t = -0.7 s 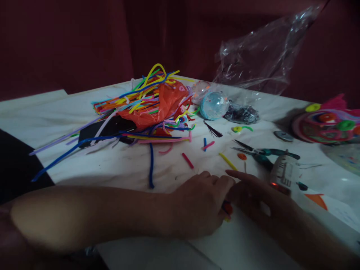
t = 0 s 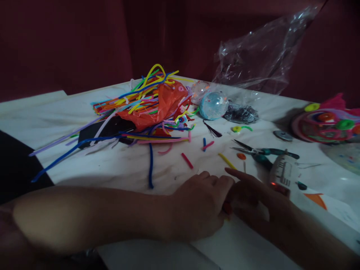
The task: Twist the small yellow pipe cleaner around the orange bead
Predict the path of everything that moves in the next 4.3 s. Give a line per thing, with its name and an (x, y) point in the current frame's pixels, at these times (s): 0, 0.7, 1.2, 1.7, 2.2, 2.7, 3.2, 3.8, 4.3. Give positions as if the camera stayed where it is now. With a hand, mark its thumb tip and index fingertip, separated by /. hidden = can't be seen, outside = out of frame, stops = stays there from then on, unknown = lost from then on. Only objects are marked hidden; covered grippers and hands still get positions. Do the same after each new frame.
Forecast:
left hand: (226, 212)/(230, 191) (220, 209)/(230, 193) (212, 212)/(213, 215) (210, 227)/(206, 219) (212, 217)/(209, 218) (224, 212)/(218, 214) (227, 211)/(223, 211) (223, 210)/(230, 204) (222, 208)/(231, 203)
right hand: (237, 200)/(226, 171) (237, 205)/(228, 171) (235, 202)/(226, 171) (237, 205)/(227, 172) (243, 209)/(228, 174) (252, 211)/(232, 173) (250, 209)/(232, 172) (256, 213)/(235, 174) (257, 216)/(236, 175)

